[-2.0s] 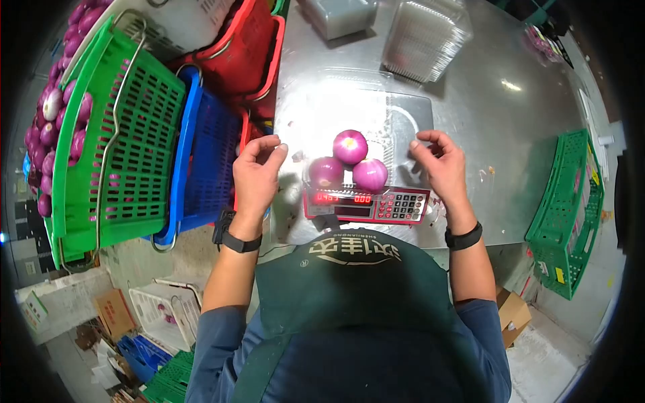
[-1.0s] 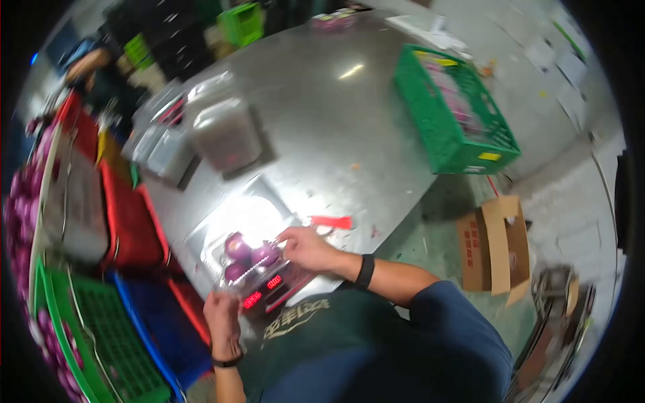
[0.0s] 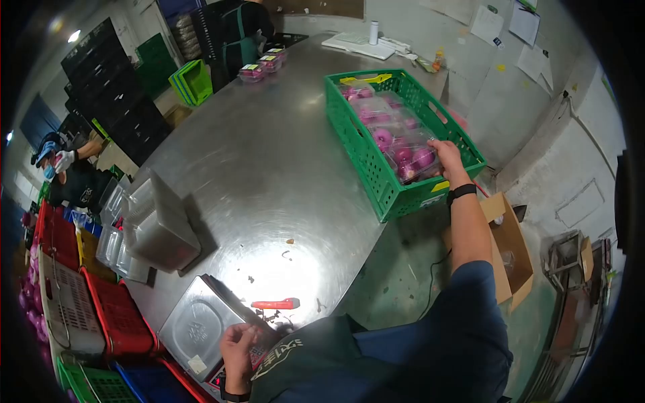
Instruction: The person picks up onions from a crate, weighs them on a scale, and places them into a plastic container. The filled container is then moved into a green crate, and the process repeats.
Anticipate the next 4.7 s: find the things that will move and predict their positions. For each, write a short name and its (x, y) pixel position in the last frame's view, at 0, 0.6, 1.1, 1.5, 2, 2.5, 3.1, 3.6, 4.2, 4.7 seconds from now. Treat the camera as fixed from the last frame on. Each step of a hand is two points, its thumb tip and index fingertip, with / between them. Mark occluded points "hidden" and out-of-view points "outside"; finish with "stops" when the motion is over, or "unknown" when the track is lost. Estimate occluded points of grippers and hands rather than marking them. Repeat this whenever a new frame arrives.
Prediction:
clear plastic box with three onions: (413, 161) (399, 168) hidden hidden hidden hidden hidden hidden hidden hidden
clear plastic clamshell box: hidden hidden hidden (163, 247) (186, 351) (180, 358) (184, 350) (187, 345) (186, 345) (185, 349)
left hand: (252, 329)/(249, 328) (209, 344)/(205, 342) unknown
right hand: (429, 141)/(435, 145) (358, 157)/(361, 148) (140, 243)/(142, 238) (150, 233)/(150, 225) (208, 385)/(205, 366) (203, 393)/(197, 376) (211, 387)/(207, 372) (213, 381)/(208, 367) (209, 380)/(205, 366) (209, 384)/(204, 371)

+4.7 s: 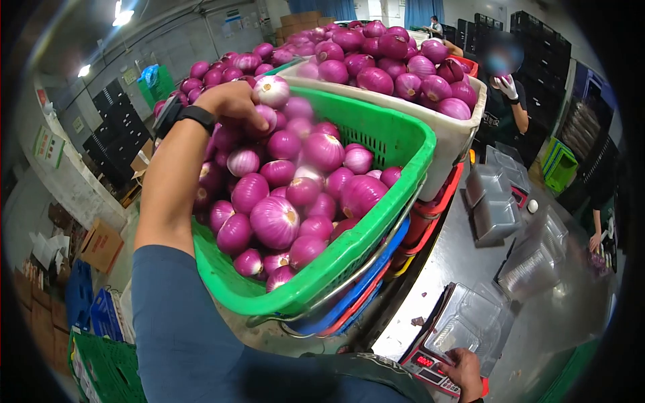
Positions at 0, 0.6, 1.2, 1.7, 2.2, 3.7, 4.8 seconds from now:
clear plastic clamshell box: (462, 327) (474, 333) (483, 345) (483, 345) (465, 336) (462, 332) (462, 332)
round red onion with pale root: hidden (132, 102) (470, 332) stops
light purple onion: (262, 120) (89, 208) (475, 350) stops
small dark red onion: hidden hidden hidden (453, 346) (453, 346) (530, 337) (497, 357)
left hand: (262, 127)/(256, 113) (23, 217)/(85, 90) (483, 365)/(485, 346) (459, 328)/(454, 322) (436, 346)/(433, 341) (242, 139)/(233, 123) (465, 360)/(475, 337)
right hand: (440, 367)/(451, 357) (446, 373)/(461, 362) (497, 386)/(504, 380) (506, 372)/(509, 368) (505, 307)/(510, 303) (531, 341)/(534, 331) (495, 359)/(503, 355)

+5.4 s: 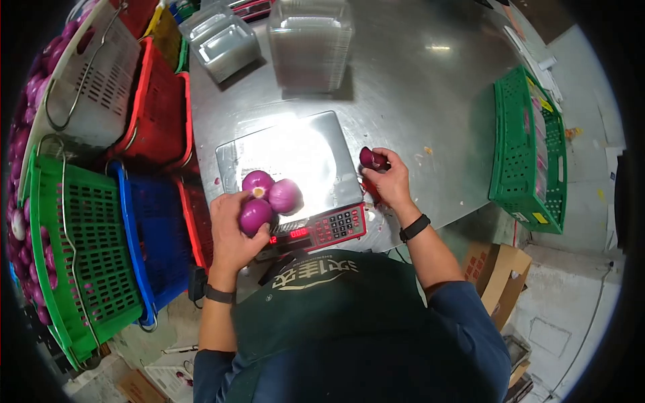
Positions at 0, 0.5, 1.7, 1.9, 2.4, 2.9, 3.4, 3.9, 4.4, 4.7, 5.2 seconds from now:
clear plastic clamshell box: (270, 181) (270, 181) (270, 181) (270, 181) (270, 181) (270, 181) (270, 181) (286, 188) (287, 199) (294, 201) (485, 181)
round red onion with pale root: (258, 185) (258, 185) (258, 185) (258, 185) (260, 187) (261, 189) (278, 184) (278, 184) (286, 183) (291, 182) (497, 167)
light purple onion: (285, 196) (285, 196) (281, 197) (290, 208) (290, 210) (290, 213) (290, 213) (290, 213) (300, 202) (330, 207) (525, 190)
small dark red onion: (373, 159) (401, 194) hidden hidden hidden hidden hidden hidden hidden hidden hidden
medium purple onion: (255, 216) (259, 213) (254, 221) (251, 220) (251, 221) (252, 223) (252, 219) (252, 219) (268, 219) (278, 219) (503, 208)
left hand: (262, 225)/(251, 197) (267, 220)/(250, 196) (268, 227)/(253, 203) (264, 224)/(250, 202) (262, 226)/(248, 209) (258, 228)/(243, 211) (232, 226)/(219, 216) (228, 241)/(230, 232) (243, 237)/(238, 241) (268, 250)/(259, 250) (470, 241)/(469, 227)
right hand: (366, 171)/(374, 154) (404, 202)/(407, 195) (285, 213)/(277, 184) (288, 224)/(290, 196) (263, 194)/(254, 186) (269, 202)/(256, 179) (295, 172)/(305, 154) (299, 134)/(311, 119) (322, 222)/(323, 185) (349, 221)/(345, 208) (526, 186)/(532, 168)

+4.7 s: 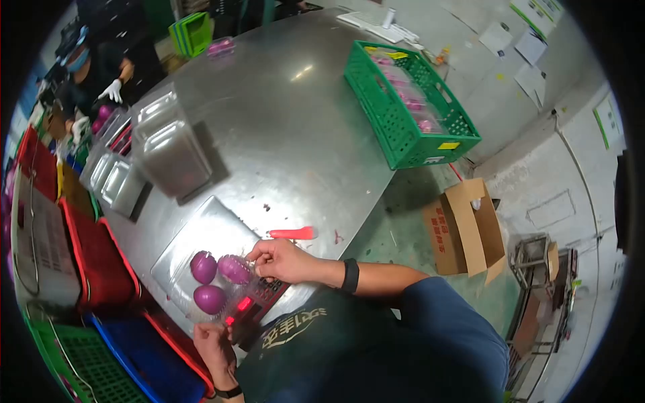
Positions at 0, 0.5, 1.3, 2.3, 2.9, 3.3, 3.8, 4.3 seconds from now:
clear plastic clamshell box: (220, 280) (367, 152) (413, 63) hidden hidden hidden hidden hidden
round red onion with pale root: (204, 267) (342, 149) hidden hidden hidden hidden hidden hidden
light purple onion: (234, 269) (381, 144) hidden hidden hidden hidden hidden hidden
medium purple onion: (210, 298) (370, 174) hidden hidden hidden hidden hidden hidden
clear plastic clamshell box: hidden hidden hidden hidden (164, 178) (167, 167) (190, 277) (189, 291)
left hand: (218, 325)/(212, 329) (363, 220)/(354, 210) (366, 184)/(362, 187) (168, 367)/(166, 372) unknown
right hand: (257, 271)/(249, 263) (381, 140)/(381, 121) (425, 62)/(436, 69) (405, 81)/(397, 68) (159, 147)/(157, 137) (167, 145)/(173, 136) (222, 293)/(218, 279) (154, 357)/(141, 344)

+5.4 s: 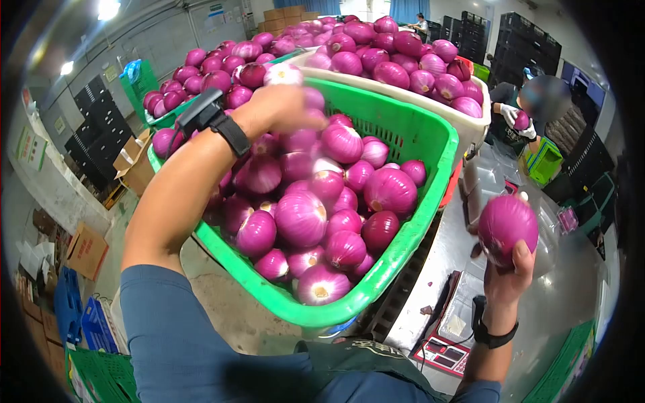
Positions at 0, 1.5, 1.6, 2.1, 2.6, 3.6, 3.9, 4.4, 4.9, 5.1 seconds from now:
clear plastic clamshell box: (464, 312) (464, 312) (464, 312) (464, 312) (478, 327) (539, 330) (585, 299) hidden hidden hidden
large striped red onion: (507, 230) (476, 318) (473, 320) (477, 319) (484, 327) (543, 335) (585, 303) hidden hidden hidden
medium purple onion: (307, 103) (468, 319) (464, 321) (464, 319) (472, 321) (538, 323) (586, 294) hidden hidden hidden
clear plastic clamshell box: hidden hidden hidden hidden hidden hidden hidden (521, 259) (473, 309) (474, 310)
left hand: (326, 128)/(302, 109) (473, 334)/(479, 310) (467, 334)/(475, 312) (442, 311)/(437, 305) (448, 334)/(448, 332) (506, 339)/(501, 333) (492, 309)/(490, 302) (311, 275)/(289, 260) (214, 211)/(209, 181) (210, 219)/(212, 189)
right hand: (523, 244)/(513, 196) (484, 333)/(501, 308) (481, 332)/(497, 309) (504, 297)/(509, 290) (490, 351)/(499, 324) (546, 336)/(537, 334) (568, 292)/(571, 292) (539, 252)/(542, 254) (482, 325)/(492, 321) (462, 342)/(474, 329)

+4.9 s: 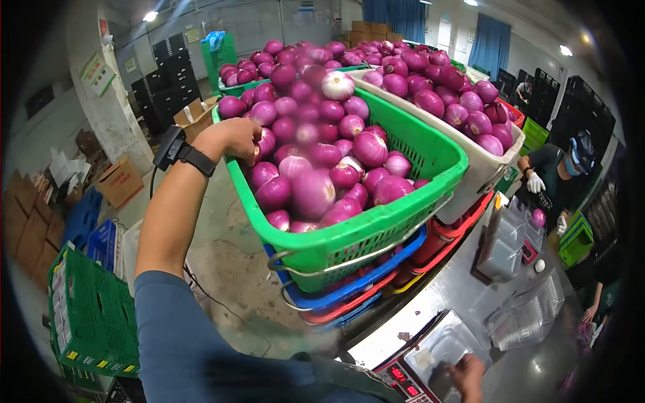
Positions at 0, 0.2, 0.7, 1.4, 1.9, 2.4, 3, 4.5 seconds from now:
dark red onion: hidden hidden (411, 177) (450, 359) (453, 372) (453, 369) outside (468, 367)
large pink-purple onion: hidden hidden hidden hidden hidden (440, 359) (455, 363) (449, 365)
left hand: (249, 165)/(253, 143) (244, 170)/(254, 150) (406, 215)/(416, 165) (323, 198)/(347, 175) (253, 134)/(285, 60) (440, 369)/(452, 337) (456, 348)/(458, 331) (444, 365)/(448, 345)
right hand: (449, 370)/(460, 369) (421, 375)/(438, 368) (403, 225)/(452, 164) (436, 363)/(460, 355) (467, 369)/(478, 366) (446, 373)/(458, 359) outside (473, 366)/(485, 357)

